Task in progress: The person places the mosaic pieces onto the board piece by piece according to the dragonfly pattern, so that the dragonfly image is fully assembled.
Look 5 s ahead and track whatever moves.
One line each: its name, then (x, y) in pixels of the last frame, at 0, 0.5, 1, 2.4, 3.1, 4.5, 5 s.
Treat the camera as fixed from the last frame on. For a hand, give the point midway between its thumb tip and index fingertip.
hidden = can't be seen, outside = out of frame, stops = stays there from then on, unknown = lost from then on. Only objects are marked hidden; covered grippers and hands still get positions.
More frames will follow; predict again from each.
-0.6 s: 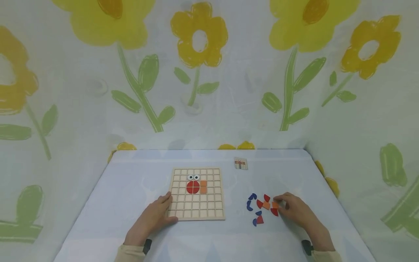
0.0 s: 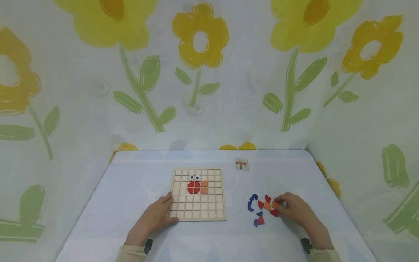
orange square tile: (275, 205) (272, 197) (251, 194) (192, 182) (183, 183) stops
right hand: (274, 208) (270, 201) (250, 197) (190, 183) (181, 184) (181, 185) (189, 184)

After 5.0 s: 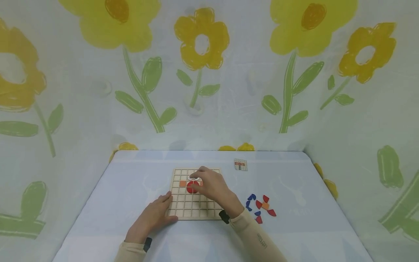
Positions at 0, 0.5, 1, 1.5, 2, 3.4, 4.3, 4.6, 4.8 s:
orange square tile: (265, 206) (265, 206) (265, 206) (265, 206) (265, 206) (264, 204) (261, 197) (260, 195) (256, 194)
right hand: (189, 183) (200, 181) (226, 181) (254, 185) (264, 196) (263, 208) (260, 199) (259, 198) (255, 197)

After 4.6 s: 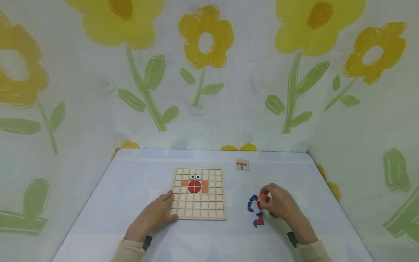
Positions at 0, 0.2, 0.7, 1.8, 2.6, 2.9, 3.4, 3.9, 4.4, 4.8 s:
orange square tile: (263, 196) (258, 195) (240, 193) (194, 182) (184, 188) stops
right hand: (261, 199) (257, 198) (239, 195) (192, 185) (180, 189) (180, 191) (181, 192) (181, 192) (184, 185) (197, 180)

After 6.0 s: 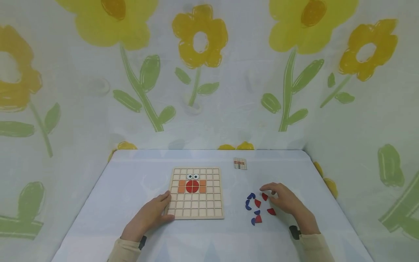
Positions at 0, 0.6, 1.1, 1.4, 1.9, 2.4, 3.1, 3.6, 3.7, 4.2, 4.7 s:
red quarter-circle tile: (264, 196) (265, 197) (265, 196) (265, 197) (265, 194) (246, 188) (216, 178) (210, 180) stops
right hand: (263, 196) (263, 199) (263, 201) (263, 201) (263, 199) (244, 190) (214, 181) (206, 183) stops

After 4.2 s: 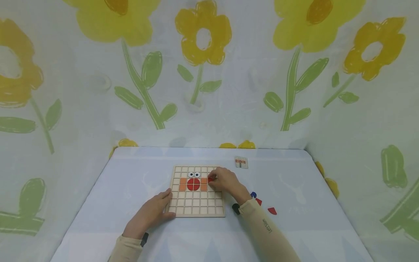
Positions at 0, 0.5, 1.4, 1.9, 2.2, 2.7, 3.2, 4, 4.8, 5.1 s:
right hand: (208, 182) (207, 183) (224, 180) (256, 194) (278, 205) (275, 219) (271, 215) (269, 207) stops

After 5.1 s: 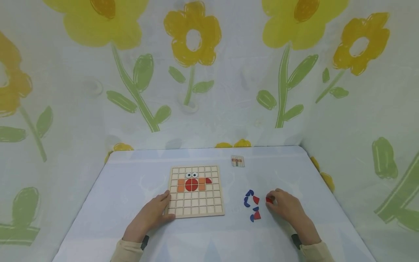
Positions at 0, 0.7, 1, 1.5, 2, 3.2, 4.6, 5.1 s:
red quarter-circle tile: (269, 199) (261, 194) (249, 191) (230, 189) (216, 186) (209, 184) stops
right hand: (267, 204) (258, 199) (246, 196) (227, 195) (212, 191) (204, 189) (239, 183) (254, 197)

